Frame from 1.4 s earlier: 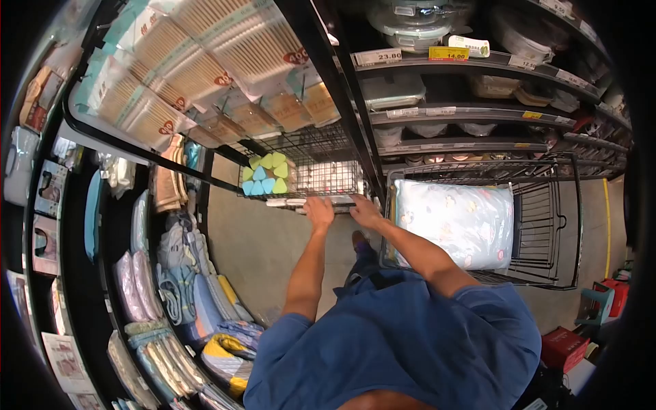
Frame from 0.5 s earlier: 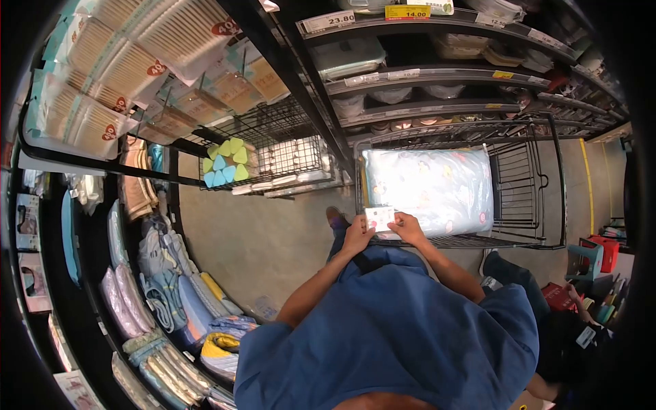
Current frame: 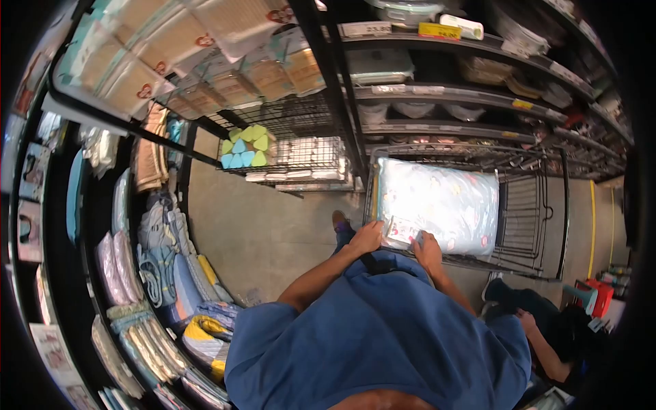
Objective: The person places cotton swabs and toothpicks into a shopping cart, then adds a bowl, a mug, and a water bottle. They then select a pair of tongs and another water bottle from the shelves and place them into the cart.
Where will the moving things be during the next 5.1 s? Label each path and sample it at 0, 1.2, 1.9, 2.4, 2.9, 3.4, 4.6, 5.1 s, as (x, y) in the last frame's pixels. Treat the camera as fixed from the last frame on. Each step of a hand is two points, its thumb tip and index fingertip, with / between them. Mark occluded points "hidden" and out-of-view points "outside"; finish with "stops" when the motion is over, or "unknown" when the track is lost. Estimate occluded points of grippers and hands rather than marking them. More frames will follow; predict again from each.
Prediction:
green-lidded toothpick holder: (261, 145) (262, 143) (269, 144) (393, 226) (409, 210) stops
left hand: (381, 235)/(381, 221) (255, 151)/(248, 141) (269, 150)/(263, 137) (384, 233)/(392, 215) (406, 216)/(408, 201) (377, 234)/(382, 220) (241, 115)/(230, 107) (230, 109)/(218, 100)
right hand: (415, 241)/(424, 233) (281, 153)/(283, 140) (268, 152)/(270, 141) (393, 234)/(397, 215) (407, 219)/(414, 203) (430, 251)/(439, 242) (269, 143)/(269, 117) (242, 115)/(245, 88)

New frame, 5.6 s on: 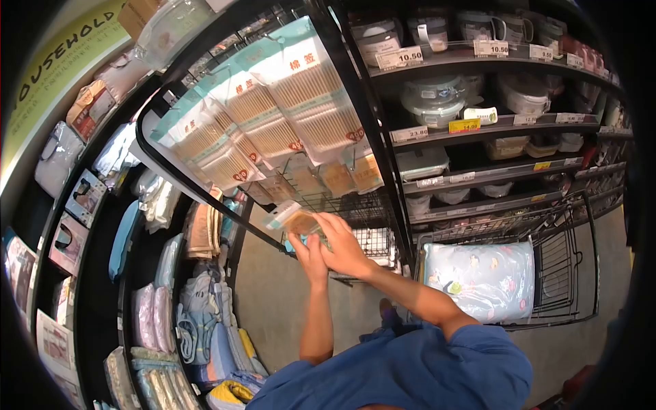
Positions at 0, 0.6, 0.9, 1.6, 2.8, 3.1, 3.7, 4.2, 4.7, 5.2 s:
small toothpick packet: (295, 219) (455, 298) (474, 299) (471, 303) stops
large cotton swab bag: (203, 147) (203, 147) (203, 147) (203, 147) (203, 147) (203, 147) (189, 149) (346, 271) (461, 274) (464, 261)
left hand: (314, 237)/(298, 224) (451, 316)/(453, 301) (466, 315)/(471, 302) (441, 316)/(440, 308) (417, 317)/(418, 313) (333, 269)/(334, 267) (203, 179)/(206, 170) (359, 291)/(339, 273) (435, 291)/(432, 280) (440, 256)/(435, 245)
right hand: (321, 242)/(319, 215) (451, 317)/(463, 302) (469, 316)/(481, 304) (479, 306)/(484, 302) (452, 323)/(451, 322) (395, 298)/(391, 287) (213, 190)/(217, 164) (378, 294)/(374, 267) (441, 301)/(438, 295) (439, 268)/(432, 272)

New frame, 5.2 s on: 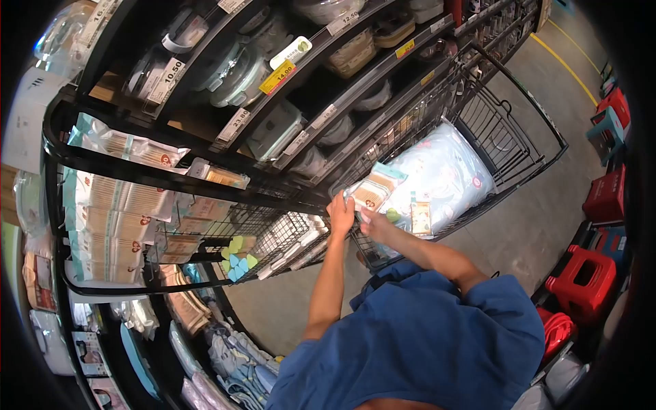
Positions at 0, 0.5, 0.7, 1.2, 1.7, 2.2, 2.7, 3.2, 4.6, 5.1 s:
black wire shopping cart: (446, 166) (445, 166) (447, 169) (452, 169) (457, 169) (462, 175) (470, 179) (483, 167) (507, 122) (504, 107)
left hand: (352, 199)/(343, 191) (370, 244)/(355, 240) (373, 244)/(354, 240) (376, 246)/(364, 245) (384, 248)/(371, 247) (386, 249)/(370, 245) (394, 250)/(382, 246) (416, 244)/(402, 240) (461, 186)/(448, 184) (468, 163)/(457, 164)
right hand: (362, 208)/(362, 213) (432, 213)/(435, 208) (465, 197)/(470, 196) (468, 204)/(472, 202) (474, 203)/(479, 202) (478, 210)/(482, 211) (488, 212)/(493, 213) (503, 200)/(508, 202) (533, 149)/(535, 150) (535, 132)/(538, 134)

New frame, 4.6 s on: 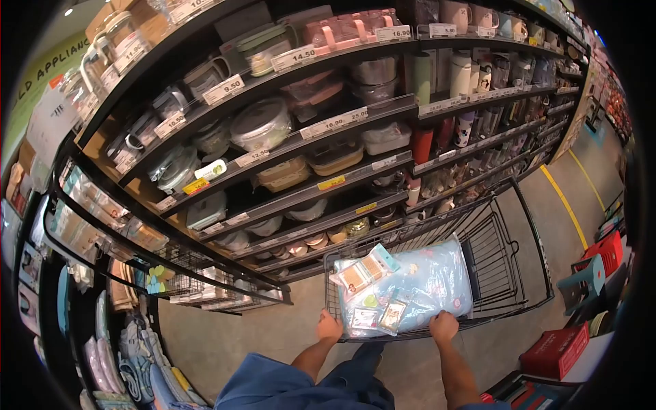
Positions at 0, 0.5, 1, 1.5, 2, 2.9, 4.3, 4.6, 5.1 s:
black wire shopping cart: (436, 277) (444, 256) (450, 248) (458, 245) (465, 239) (468, 243) (464, 237) (465, 237) (469, 225)
left hand: (338, 321)/(326, 314) (356, 306)/(345, 301) (370, 299)/(358, 293) (384, 299)/(370, 292) (394, 296)/(379, 290) (394, 294)/(379, 290) (394, 294)/(380, 289) (392, 293)/(377, 285) (365, 95)/(344, 82)
right hand: (436, 318)/(440, 320) (452, 300)/(457, 303) (464, 288)/(468, 291) (475, 280)/(478, 283) (482, 272)/(486, 274) (480, 273)/(483, 276) (483, 271)/(485, 270) (484, 265)/(485, 264) (395, 95)/(407, 69)

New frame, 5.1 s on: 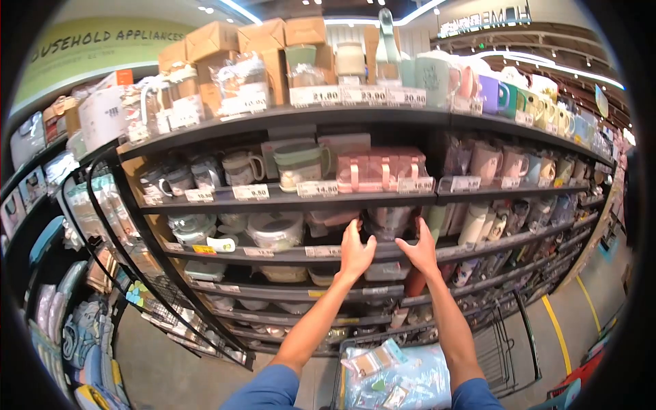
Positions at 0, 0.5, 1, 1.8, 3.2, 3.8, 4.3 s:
black wire shopping cart: (430, 364) (430, 364) (430, 364) (430, 364) (443, 366) (445, 361) (440, 356)
steel bowl with black lid: (391, 219) (393, 218) (398, 282) (428, 367) (430, 341) stops
left hand: (372, 236)/(358, 219) (384, 224)/(369, 218) (398, 313)/(369, 285) (419, 382)/(414, 364) (347, 388)/(340, 383) stops
right hand: (401, 240)/(421, 217) (390, 226)/(414, 208) (398, 314)/(428, 276) (433, 379)/(446, 369) (398, 387)/(403, 385) (417, 365)/(418, 361) (413, 391)/(414, 391)

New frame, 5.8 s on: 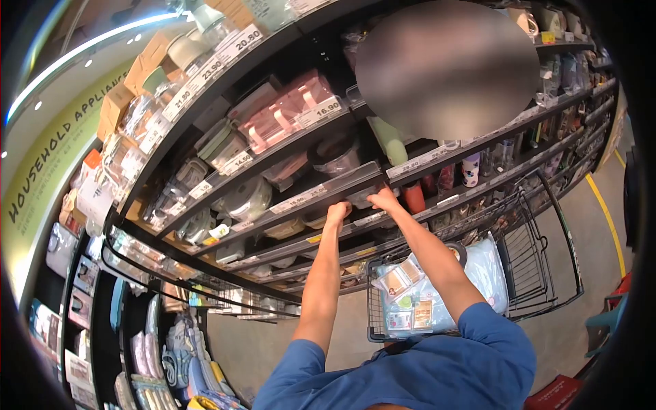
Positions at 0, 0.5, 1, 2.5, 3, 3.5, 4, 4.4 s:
black wire shopping cart: (466, 277) (466, 277) (466, 277) (473, 321) (492, 328) (550, 288) (583, 241) (588, 223)
clear lidded container: (362, 198) (401, 264) (450, 297) (480, 313) stops
left hand: (350, 203)/(351, 204) (401, 296)/(384, 270) (440, 319)/(434, 299) (385, 345)/(377, 345) (402, 354)/(394, 352) (437, 347)/(428, 344) (470, 329)/(462, 328) (483, 316)/(475, 314)
right hand: (367, 197)/(374, 181) (420, 293)/(429, 265) (460, 319)/(469, 301) (501, 335)/(508, 332) (520, 341)/(523, 340) (547, 321)/(550, 320) (569, 292)/(572, 293) (577, 276)/(579, 277)

